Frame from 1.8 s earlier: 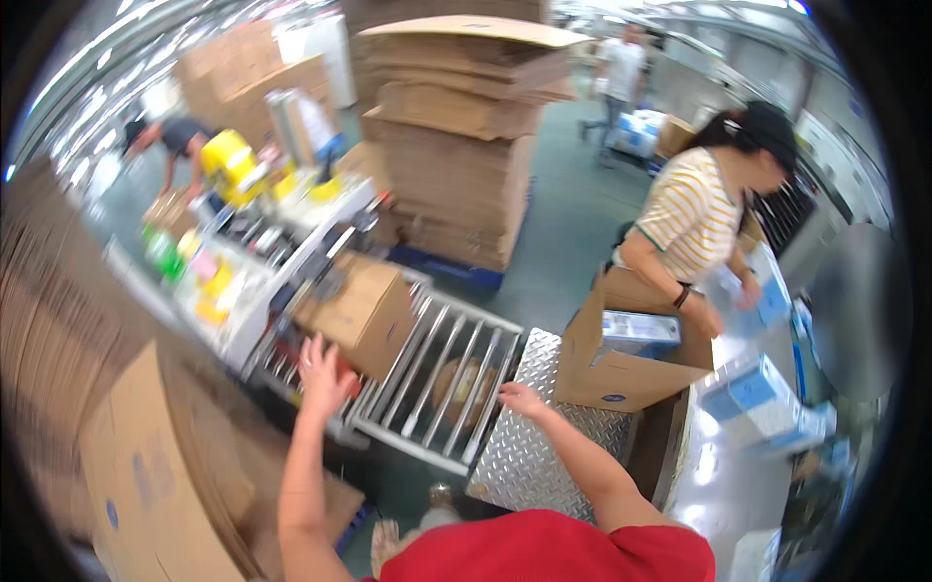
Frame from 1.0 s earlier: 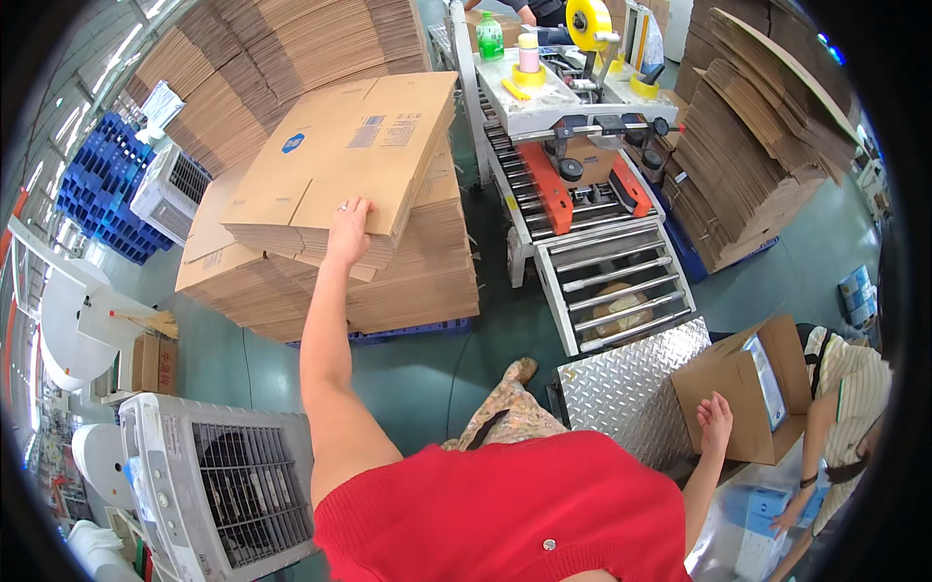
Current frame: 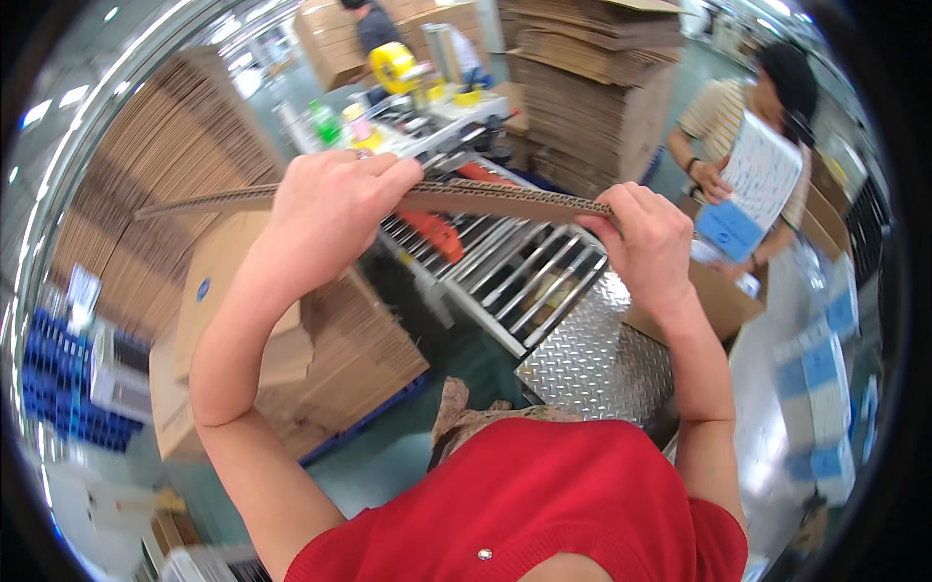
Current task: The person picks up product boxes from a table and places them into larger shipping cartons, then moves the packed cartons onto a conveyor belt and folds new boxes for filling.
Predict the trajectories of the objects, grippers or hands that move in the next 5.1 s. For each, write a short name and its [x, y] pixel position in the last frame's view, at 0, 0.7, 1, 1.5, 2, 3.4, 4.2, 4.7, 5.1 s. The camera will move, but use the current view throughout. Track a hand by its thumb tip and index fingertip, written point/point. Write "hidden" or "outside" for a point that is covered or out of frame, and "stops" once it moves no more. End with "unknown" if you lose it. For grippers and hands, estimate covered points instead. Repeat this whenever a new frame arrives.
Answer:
brown shipping carton: [422, 201] [609, 310] [610, 322] [601, 313] [604, 318] [592, 370] [615, 383] [617, 395] [617, 395]
blue and white product box: [830, 469] [830, 469] [830, 469] [830, 469] [830, 469] [830, 469] [769, 441] [742, 392] [745, 379]
blue and white product box: [813, 386] [813, 386] [813, 386] [813, 386] [813, 386] [813, 386] [813, 386] [811, 368] [790, 378]
left hand: [392, 196]/[397, 183] [572, 233]/[535, 216] [554, 239]/[546, 210] [549, 332]/[566, 293] [598, 323]/[598, 310] [556, 299]/[555, 249] [562, 312]/[567, 286] [731, 414]/[764, 403] [743, 395]/[765, 388]
right hand: [587, 224]/[606, 199] [656, 354]/[686, 349] [685, 347]/[695, 358] [611, 318]/[627, 280] [652, 252]/[661, 248] [657, 348]/[690, 326] [781, 452]/[800, 423] [801, 379]/[820, 383] [779, 415]/[809, 402]

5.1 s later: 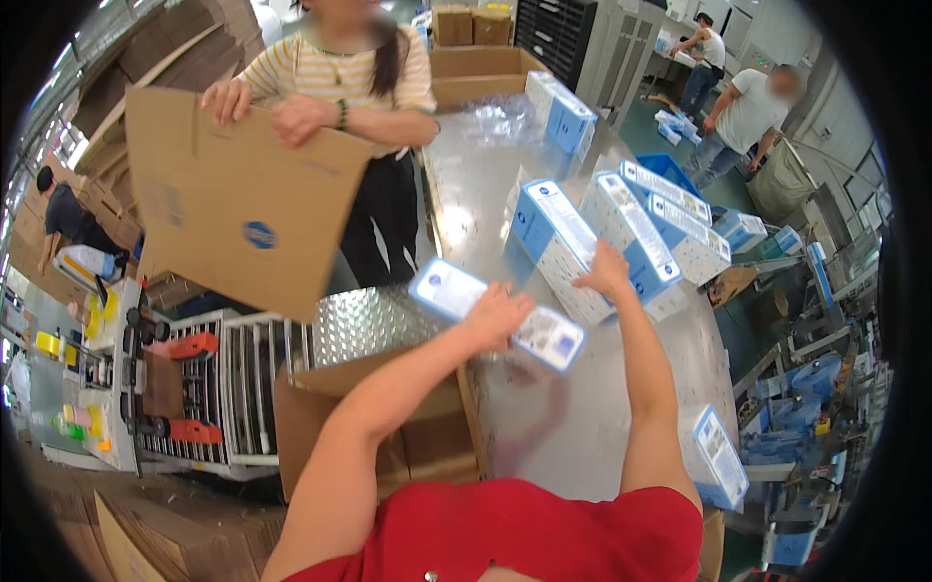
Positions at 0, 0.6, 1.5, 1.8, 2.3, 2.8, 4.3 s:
blue and white product box: [498, 316] [355, 433] [405, 471] [429, 468] [415, 470] [415, 470] hidden
blue and white product box: [561, 247] [558, 276] [344, 433] [407, 423] [411, 443] stops
blue and white product box: [633, 233] [633, 233] [633, 233] [633, 233] [633, 233] [547, 326] [409, 475]
blue and white product box: [687, 240] [687, 240] [687, 240] [687, 240] [687, 240] [687, 240] [411, 352]
left hand: [509, 334]/[526, 308] [377, 447]/[375, 410] [411, 479]/[420, 452] [411, 477]/[421, 462] [415, 470]/[422, 451] [527, 349]/[552, 301] [413, 460]/[414, 431]
right hand: [581, 288]/[606, 242] [571, 332]/[600, 279] [400, 448]/[379, 408] [410, 425]/[396, 410] [543, 277]/[559, 264] [600, 342]/[604, 301] [462, 446]/[491, 369]

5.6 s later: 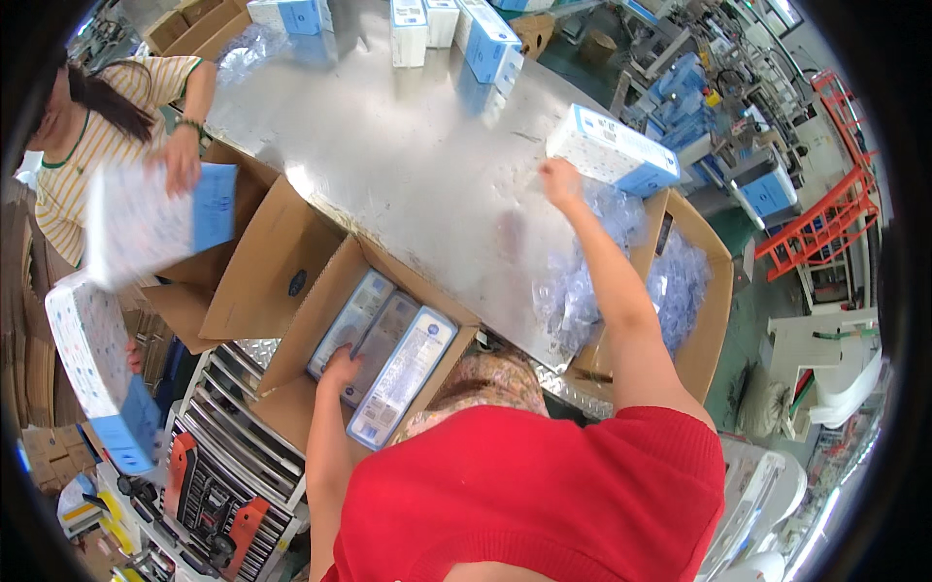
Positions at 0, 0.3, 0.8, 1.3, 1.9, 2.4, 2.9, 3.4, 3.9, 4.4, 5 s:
blue and white product box: [488, 41] [488, 41] [488, 41] [485, 35] [459, 90] [424, 192] [374, 151] [340, 303] [373, 347] [344, 371] [318, 409]
blue and white product box: hidden hidden outside outside outside [450, 28] [434, 69] [400, 135] [222, 400] [300, 358] [290, 380]
left hand: [361, 359]/[347, 345] [359, 361]/[343, 343] [343, 368]/[326, 349] [327, 318]/[315, 298] [404, 203]/[397, 164] [423, 220]/[432, 173] [373, 193]/[352, 139] [339, 367]/[304, 334] [367, 343]/[354, 316] [330, 393]/[319, 368] [437, 560]/[432, 544]
right hand: [533, 173]/[533, 172] [551, 194]/[549, 190] [507, 198]/[502, 193] [457, 89]/[461, 76] [489, 120]/[483, 89] [433, 49]/[428, 22] [431, 89]/[426, 62] [432, 143]/[406, 98] [330, 330]/[258, 269] [319, 355]/[281, 351] [340, 264]/[332, 253]

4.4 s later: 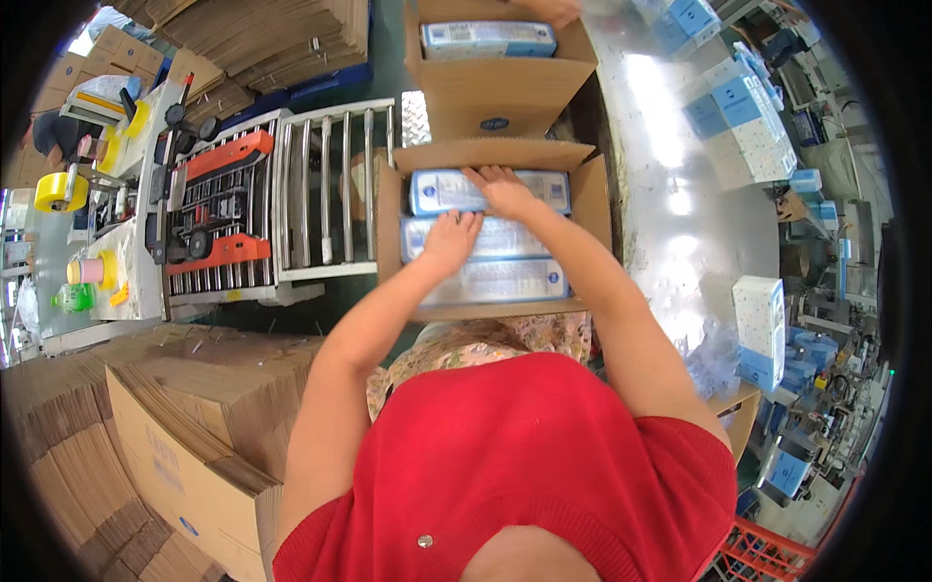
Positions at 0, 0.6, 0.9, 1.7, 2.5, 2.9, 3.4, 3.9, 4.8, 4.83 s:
brown shipping carton: [492, 233] [492, 233] [492, 233] [432, 229] [458, 245] [392, 196] [272, 171] [221, 182] [183, 229] [183, 229]
brown shipping carton: hidden hidden hidden [164, 462] [164, 462] [164, 462] [164, 462] [164, 462] [189, 492] [188, 492]
blue and white product box: [488, 237] [463, 238] [463, 238] [463, 238] hidden hidden hidden hidden hidden hidden
left hand: [463, 238]/[479, 213] [545, 463]/[566, 443] [605, 433]/[616, 429] [409, 154]/[420, 103] [413, 245]/[365, 199] [339, 175]/[322, 152] [250, 156]/[228, 146] [247, 162]/[223, 149] [281, 490]/[257, 491] [282, 492]/[261, 491]
right hand: [486, 206]/[468, 169] [611, 181]/[612, 169] [637, 204]/[638, 193] [591, 244]/[594, 219] [532, 229]/[540, 224] [468, 190]/[489, 167] [321, 143]/[336, 115] [302, 148]/[306, 130] [450, 150]/[444, 149] [450, 149]/[443, 148]

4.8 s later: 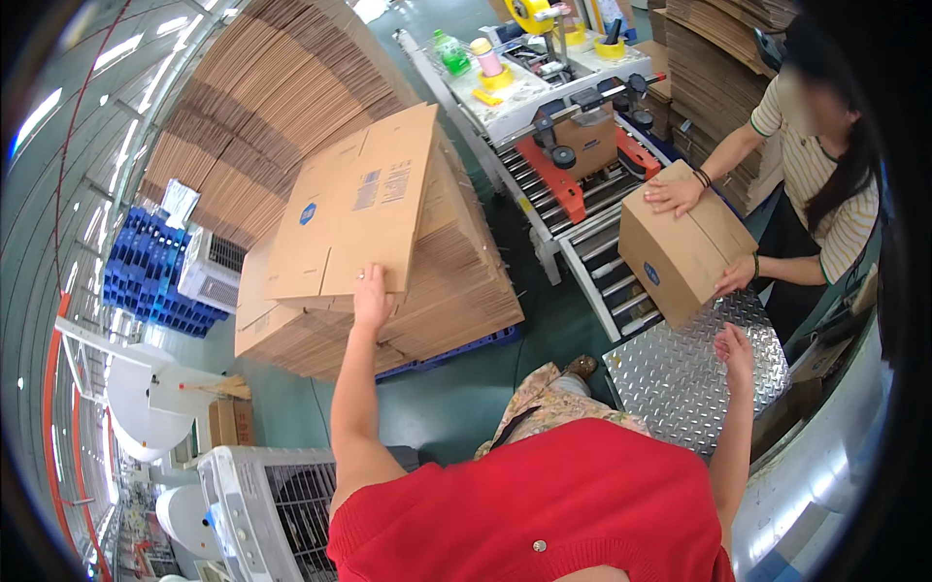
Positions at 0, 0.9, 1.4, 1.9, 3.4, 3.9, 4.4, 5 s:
brown shipping carton: [354, 204] [407, 226] [708, 289] [708, 332] [688, 343] [686, 429] [709, 350] [699, 370]
left hand: [389, 295]/[385, 274] [523, 234]/[527, 226] [700, 218]/[683, 191] [692, 230]/[652, 201] [671, 334]/[685, 334] [642, 320]/[631, 322] [656, 253]/[683, 241] [652, 293]/[666, 258]
right hand: [728, 329]/[725, 325] [638, 269]/[658, 224] [791, 382]/[808, 399] [747, 408]/[773, 402] [703, 323]/[730, 308] [729, 498]/[722, 513] [735, 475]/[727, 459] [725, 429]/[752, 432]

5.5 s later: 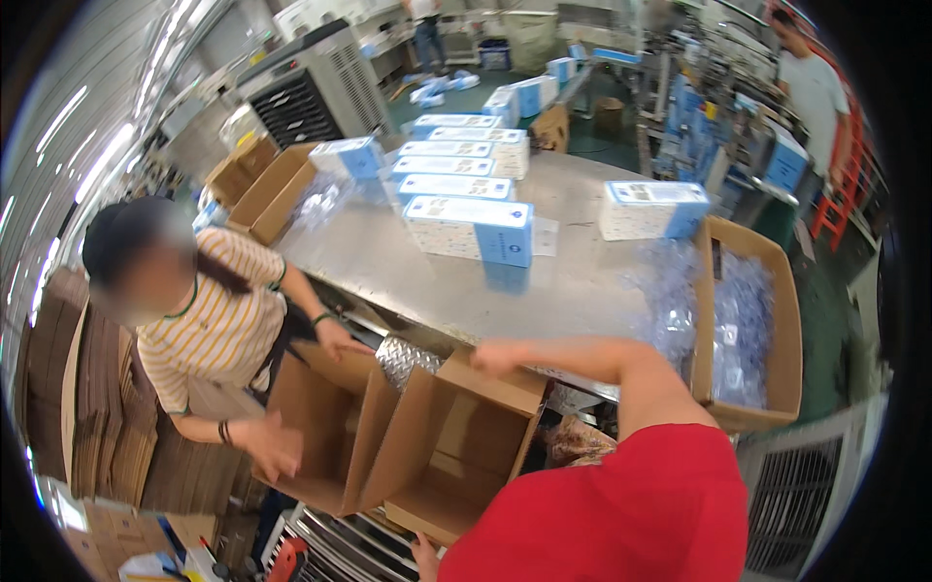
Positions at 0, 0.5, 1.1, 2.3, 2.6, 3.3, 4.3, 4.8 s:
brown shipping carton: [454, 451] [464, 482] stops
blue and white product box: [469, 230] [475, 225] [528, 275] [450, 472] [494, 467] [503, 476] [497, 457] [497, 457]
blue and white product box: [446, 150] [446, 150] [478, 153] [492, 268] [359, 422] [467, 473] hidden hidden
blue and white product box: [481, 143] [481, 143] [481, 143] [481, 143] [481, 143] [481, 143] [509, 245] [498, 285]
blue and white product box: hidden hidden hidden hidden [453, 150] [453, 150] [453, 150] [427, 198]
left hand: [427, 534]/[408, 541] [416, 378]/[395, 354] [541, 330]/[523, 289] [448, 505]/[417, 473] [502, 486]/[476, 464] [502, 475]/[487, 460] [512, 283]/[494, 239] [517, 307]/[509, 272]
right hand: [490, 369]/[486, 364] [499, 262]/[476, 230] [500, 170]/[503, 144] [498, 294]/[488, 244] [468, 431]/[415, 368] [450, 436]/[448, 431] [562, 263]/[520, 233] [421, 231]/[396, 221]

